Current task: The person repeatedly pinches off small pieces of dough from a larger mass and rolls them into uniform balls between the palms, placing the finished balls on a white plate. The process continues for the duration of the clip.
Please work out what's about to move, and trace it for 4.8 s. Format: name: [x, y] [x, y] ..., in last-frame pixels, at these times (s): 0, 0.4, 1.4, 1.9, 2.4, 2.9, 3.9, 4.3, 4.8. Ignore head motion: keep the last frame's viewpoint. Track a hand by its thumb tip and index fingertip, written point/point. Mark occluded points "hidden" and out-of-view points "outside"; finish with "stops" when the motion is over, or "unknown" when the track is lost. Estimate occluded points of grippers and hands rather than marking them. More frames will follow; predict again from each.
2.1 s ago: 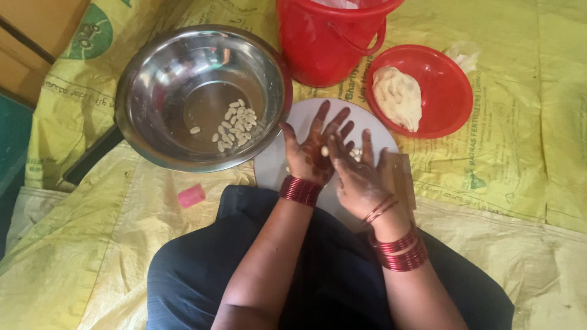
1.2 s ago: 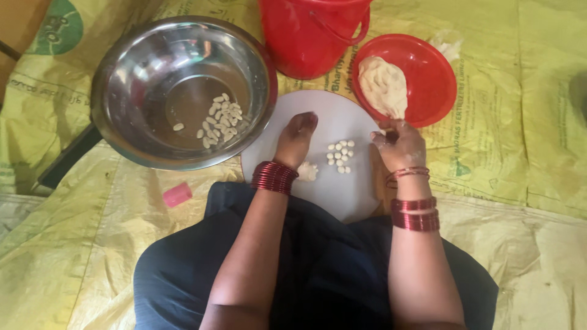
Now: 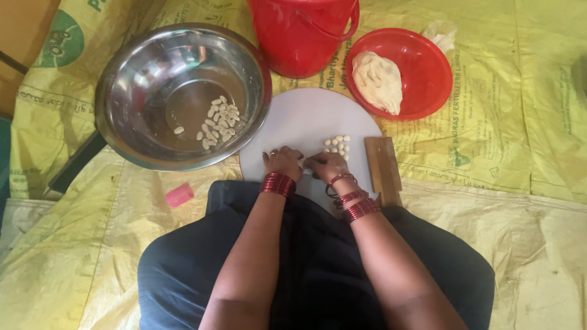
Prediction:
left hand: [301, 166]/[300, 158] [303, 164]/[305, 160] [263, 117]/[306, 103] [262, 119]/[313, 106] [254, 121]/[300, 104] [244, 122]/[286, 101] [247, 120]/[289, 102] [242, 119]/[287, 100] [253, 122]/[299, 102]
right hand: [308, 164]/[307, 161] [312, 165]/[313, 163] [304, 172]/[295, 126] [302, 177]/[287, 133] [303, 180]/[286, 138] [304, 187]/[283, 148] [311, 178]/[295, 139] [311, 177]/[296, 137] [310, 168]/[294, 128]

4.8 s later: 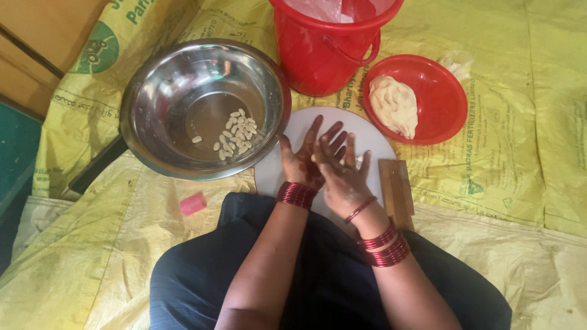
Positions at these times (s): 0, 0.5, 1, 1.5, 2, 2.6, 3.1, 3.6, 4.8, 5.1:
small dough ball: [314, 159] [315, 161] [305, 160] [297, 159] [296, 157] [296, 156] [297, 157] [304, 152] hidden hidden
left hand: [274, 135]/[319, 118] [275, 133]/[327, 118] [304, 130]/[325, 130] [269, 135]/[282, 130] [252, 130]/[298, 112] [249, 131]/[293, 109] [253, 130]/[297, 110] [265, 128]/[318, 112] [292, 130]/[316, 126] [301, 132]/[323, 142]
right hand: [327, 183]/[314, 143] [316, 167]/[314, 155] [318, 168]/[317, 160] [328, 161]/[327, 158] [337, 166]/[325, 159] [318, 172]/[323, 170] [321, 180]/[322, 177] [309, 177]/[307, 143] [346, 162]/[347, 156] [363, 167]/[367, 164]

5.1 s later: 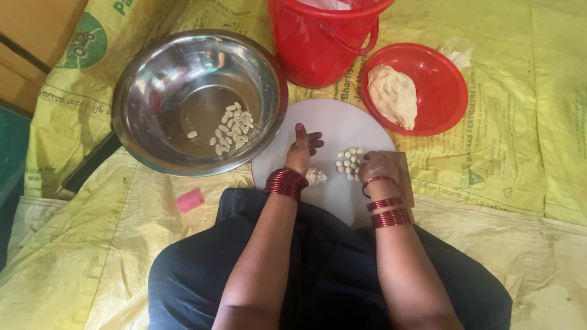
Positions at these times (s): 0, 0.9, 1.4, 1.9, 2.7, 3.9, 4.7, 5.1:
small dough ball: hidden hidden hidden hidden [291, 152] [313, 153] stops
left hand: [298, 126]/[320, 136] [322, 149]/[319, 163] [325, 147]/[321, 149] [319, 138]/[315, 148] [249, 117]/[292, 102] [275, 126]/[321, 109] [263, 127]/[309, 108] [269, 126]/[314, 111]
right hand: [361, 161]/[364, 158] [325, 175]/[325, 173] [330, 165]/[331, 175] [320, 174]/[326, 172] [303, 175]/[298, 147] [327, 181]/[318, 137] [334, 183]/[320, 141] [329, 178]/[320, 141]

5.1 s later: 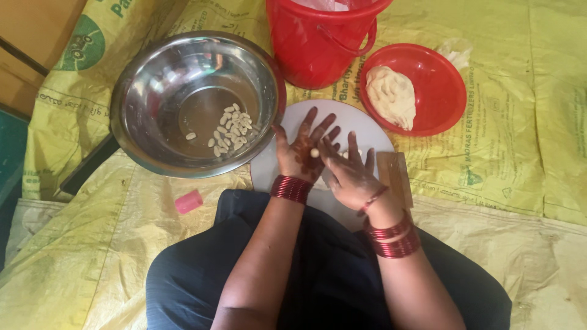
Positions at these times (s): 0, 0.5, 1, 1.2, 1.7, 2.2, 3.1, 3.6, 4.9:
small dough ball: [315, 153] [329, 143] [330, 144] [331, 145] [332, 150] [322, 135] [327, 142] [299, 148] hidden
left hand: [270, 126]/[315, 111] [314, 125]/[332, 133] [325, 135]/[331, 143] [327, 144]/[330, 150] [327, 144]/[333, 147] [319, 138]/[317, 128] [322, 130]/[323, 138] [256, 118]/[296, 101] [269, 127]/[299, 120]
right hand: [330, 178]/[321, 141] [332, 148]/[334, 144] [333, 146]/[333, 142] [334, 149]/[331, 145] [343, 149]/[341, 148] [319, 180]/[318, 180] [324, 148]/[331, 131] [316, 166]/[305, 137] [308, 167]/[301, 157]

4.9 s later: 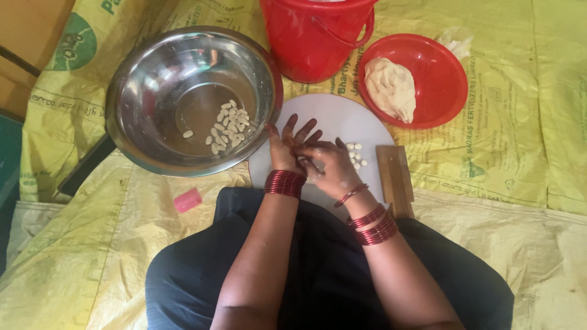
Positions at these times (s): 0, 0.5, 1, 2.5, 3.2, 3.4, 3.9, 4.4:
small dough ball: hidden hidden hidden [312, 161] hidden hidden hidden [298, 151]
left hand: [264, 123]/[295, 116] [314, 145]/[309, 141] [303, 174]/[308, 168] [303, 126]/[326, 128] [259, 125]/[299, 107] [261, 124]/[301, 108] [256, 123]/[302, 102] [249, 120]/[296, 97]
right hand: [305, 163]/[298, 154] [364, 149]/[364, 150] [317, 170]/[313, 166] [318, 157]/[315, 155] [290, 164]/[294, 133] [293, 170]/[295, 143] [300, 186]/[297, 149] [319, 184]/[303, 149]

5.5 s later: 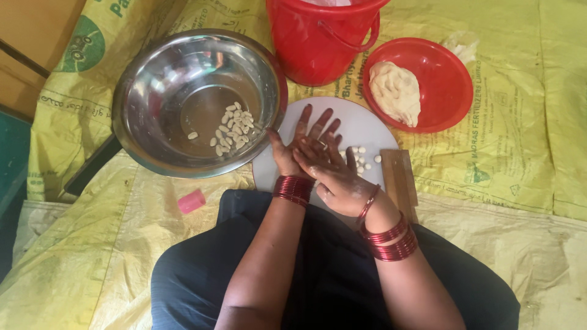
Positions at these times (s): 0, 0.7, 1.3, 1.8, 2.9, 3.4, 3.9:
left hand: [262, 127]/[311, 105] [269, 123]/[327, 106] [302, 118]/[317, 115] [251, 121]/[286, 111] [265, 122]/[319, 105] [241, 125]/[286, 99] [245, 126]/[291, 102]
right hand: [321, 184]/[301, 147] [313, 162]/[307, 153] [315, 157]/[315, 149] [322, 175]/[321, 176] [315, 171]/[302, 148] [313, 178]/[293, 150] [312, 168]/[298, 140]

